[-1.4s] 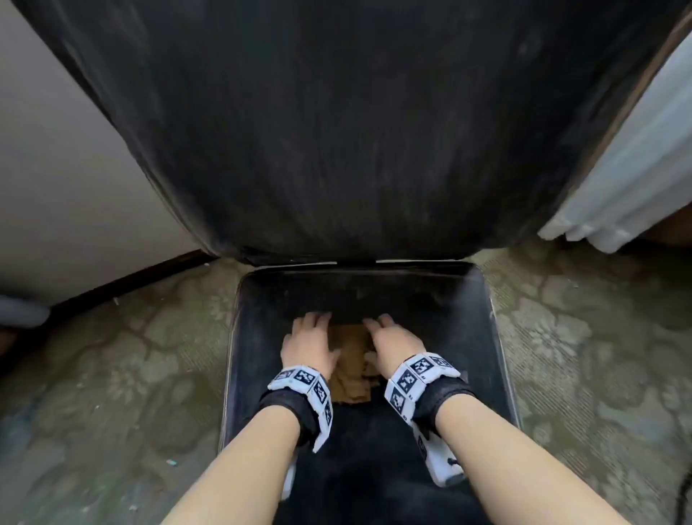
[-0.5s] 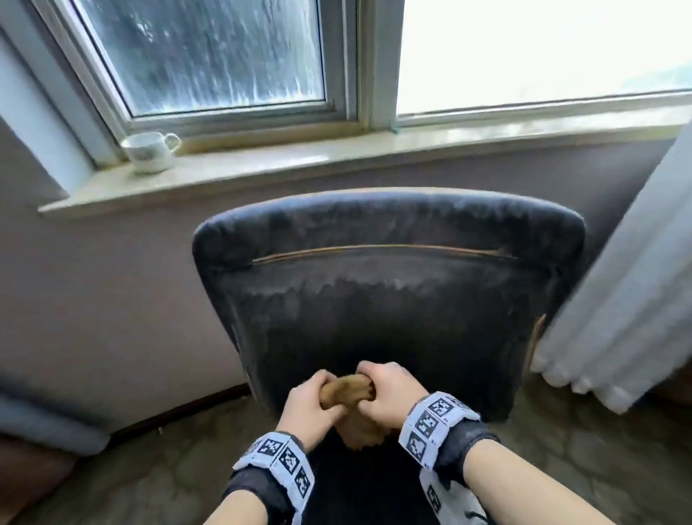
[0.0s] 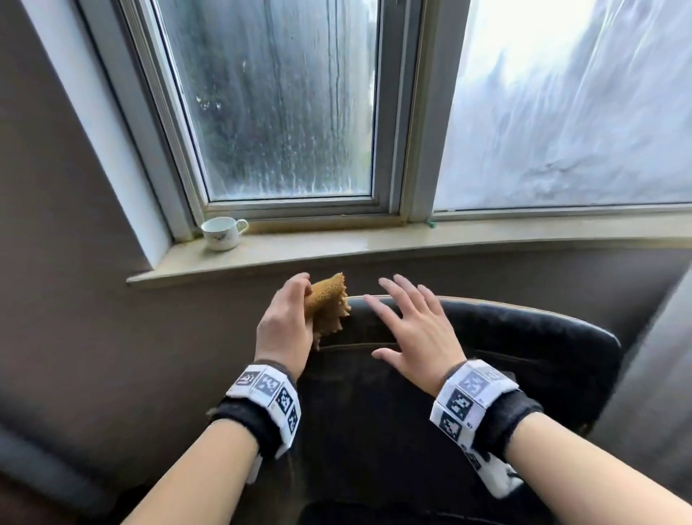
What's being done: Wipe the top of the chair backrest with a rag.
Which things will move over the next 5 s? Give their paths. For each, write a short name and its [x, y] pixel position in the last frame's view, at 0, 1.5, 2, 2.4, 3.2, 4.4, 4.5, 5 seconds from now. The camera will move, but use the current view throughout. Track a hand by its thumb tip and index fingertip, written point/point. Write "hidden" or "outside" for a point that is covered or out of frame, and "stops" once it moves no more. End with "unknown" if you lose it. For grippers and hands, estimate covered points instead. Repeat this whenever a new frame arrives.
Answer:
brown rag: [327, 304] [320, 291] [307, 277] [345, 431] [363, 353] [389, 309] [388, 355] [409, 301]
left hand: [305, 321]/[313, 285] [301, 321]/[319, 289] [272, 313]/[292, 267] [338, 435]/[356, 429] [330, 371]/[363, 347] [385, 344]/[397, 321] [388, 376]/[401, 359] [400, 325]/[412, 299]
right hand: [375, 362]/[372, 303] [373, 363]/[370, 292] [373, 366]/[372, 293] [373, 351]/[368, 286] [403, 333]/[379, 277] [448, 330]/[422, 279] [443, 330]/[420, 280] [445, 333]/[420, 300]

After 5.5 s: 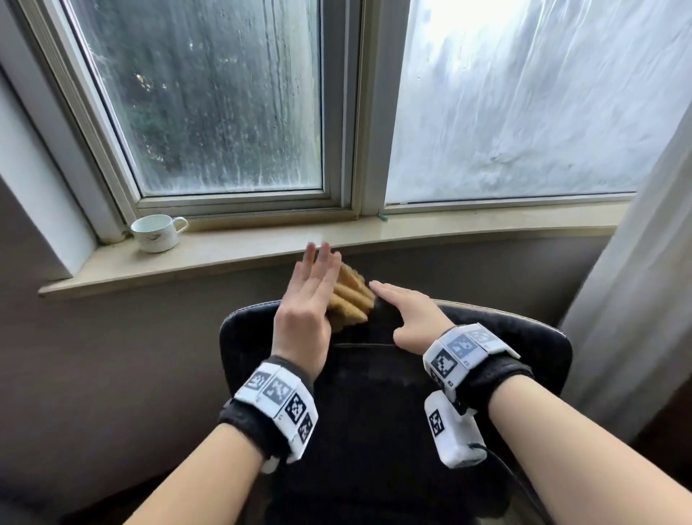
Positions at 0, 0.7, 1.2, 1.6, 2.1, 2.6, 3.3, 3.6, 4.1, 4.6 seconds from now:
brown rag: [346, 296] [355, 335] [360, 327] [397, 306] [402, 308] [422, 322] [416, 295] [466, 312] [458, 348] [439, 360]
left hand: [306, 302]/[328, 254] [345, 382]/[347, 318] [336, 373]/[327, 282] [361, 386]/[353, 293] [357, 377]/[350, 296] [357, 372]/[347, 293] [353, 359]/[348, 288] [361, 372]/[348, 293] [358, 350]/[349, 282] [360, 352]/[348, 282]
right hand: [399, 328]/[369, 281] [362, 357]/[345, 331] [347, 355]/[335, 339] [392, 318]/[372, 300] [401, 330]/[381, 320] [422, 340]/[396, 327] [423, 331]/[398, 303] [472, 344]/[446, 314] [462, 389]/[438, 352] [443, 383]/[419, 367]

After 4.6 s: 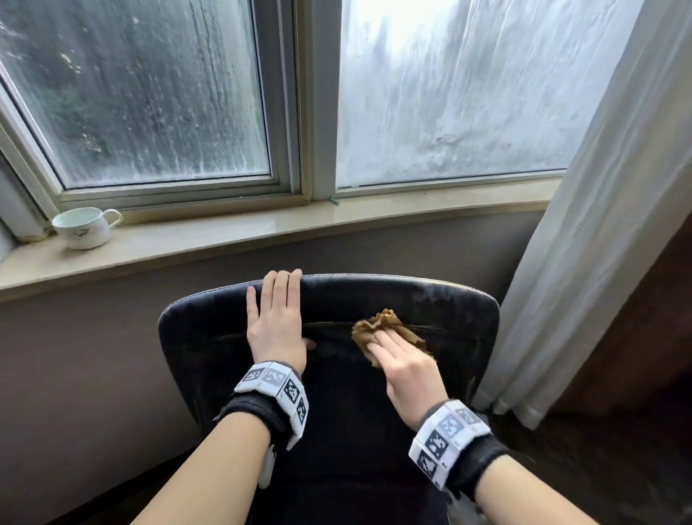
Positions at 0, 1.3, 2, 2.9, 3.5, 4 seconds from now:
brown rag: [385, 336] [424, 296] [429, 334] [461, 287] [440, 272] [456, 298]
left hand: [310, 336]/[293, 267] [367, 361]/[380, 287] [367, 348]/[389, 284] [364, 357]/[384, 284] [357, 353]/[381, 282] [355, 352]/[382, 283]
right hand: [388, 357]/[366, 344] [428, 320]/[406, 303] [431, 352]/[411, 335] [468, 296]/[454, 282] [442, 283]/[427, 264] [462, 322]/[443, 298]

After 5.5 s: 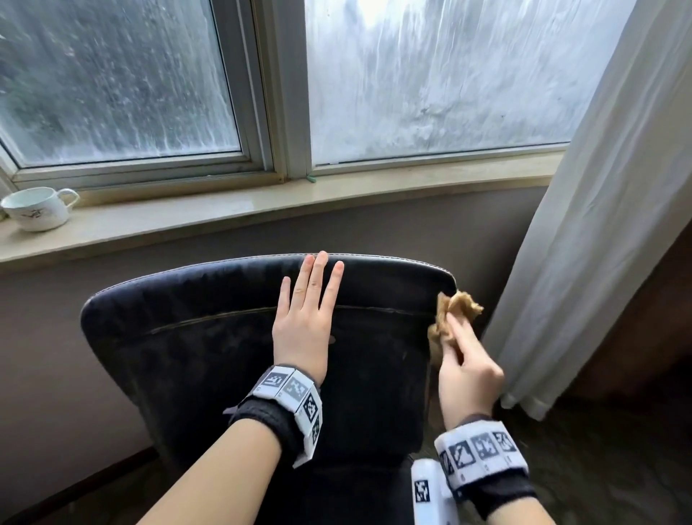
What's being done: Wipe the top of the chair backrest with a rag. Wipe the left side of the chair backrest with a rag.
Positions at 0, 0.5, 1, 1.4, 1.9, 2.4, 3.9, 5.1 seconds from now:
brown rag: [452, 322] [428, 322] [293, 310] [136, 327] [227, 317] [255, 315] [393, 315] [40, 364]
left hand: [314, 343]/[331, 267] [313, 356]/[319, 283] [187, 403]/[154, 334] [113, 347]/[86, 296] [200, 357]/[179, 268] [201, 354]/[175, 267] [293, 361]/[304, 270] [66, 379]/[33, 359]
right hand: [441, 340]/[444, 313] [424, 342]/[422, 315] [288, 324]/[280, 317] [134, 370]/[114, 366] [239, 346]/[218, 335] [274, 345]/[255, 337] [408, 336]/[394, 317] [120, 324]/[113, 281]

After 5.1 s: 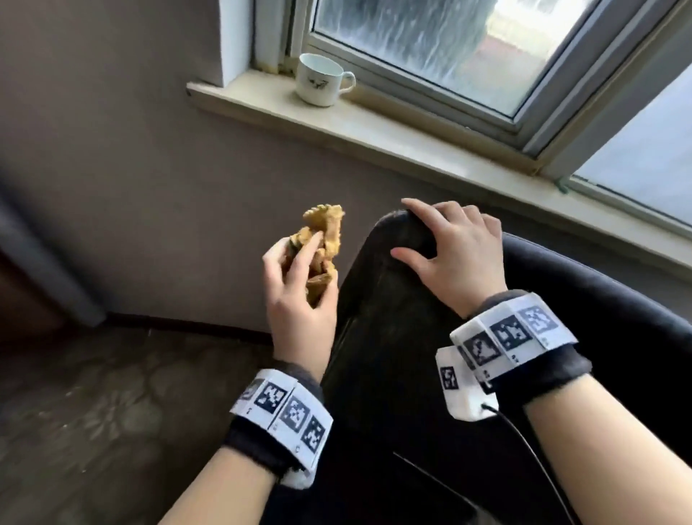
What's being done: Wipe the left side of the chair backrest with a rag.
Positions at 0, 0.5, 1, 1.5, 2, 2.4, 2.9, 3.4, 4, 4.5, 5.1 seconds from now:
brown rag: [318, 249] [352, 300] [355, 321] [358, 313] [312, 345] [312, 375] [328, 365] [338, 360] [331, 341] [349, 367] [349, 351]
left hand: [327, 276]/[318, 242] [337, 325]/[355, 305] [341, 345]/[358, 335] [344, 339]/[362, 316] [302, 376]/[315, 344] [299, 402]/[315, 375] [319, 390]/[333, 376] [329, 388]/[339, 369] [310, 372]/[320, 343] [343, 394]/[356, 378] [338, 384]/[334, 346]
right hand: [394, 251]/[406, 202] [401, 257]/[412, 202] [404, 328]/[401, 283] [403, 331]/[401, 283] [401, 327]/[403, 284] [404, 326]/[407, 283] [407, 327]/[410, 285] [415, 329]/[417, 285] [416, 329]/[421, 286] [427, 329]/[435, 288] [428, 339]/[430, 290]

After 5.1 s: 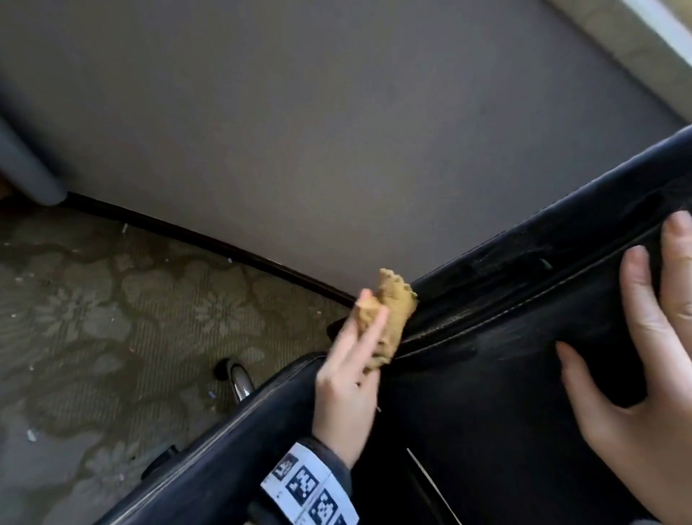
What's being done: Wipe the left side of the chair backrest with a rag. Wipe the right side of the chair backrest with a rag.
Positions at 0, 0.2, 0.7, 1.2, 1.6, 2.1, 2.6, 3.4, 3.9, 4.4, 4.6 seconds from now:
brown rag: [388, 316] [394, 319] [410, 306] [327, 396] [347, 338] [429, 320] [574, 300] outside outside outside outside
left hand: [360, 359]/[367, 304] [372, 358]/[400, 329] [375, 358]/[412, 311] [303, 407]/[322, 367] [336, 365]/[353, 324] [425, 368]/[460, 346] [505, 327]/[656, 237] outside outside outside outside
right hand: [572, 343]/[625, 252] [578, 339]/[638, 250] [578, 338]/[635, 250] [575, 339]/[636, 247] [582, 332]/[628, 256] [588, 333]/[628, 252] outside outside outside outside outside

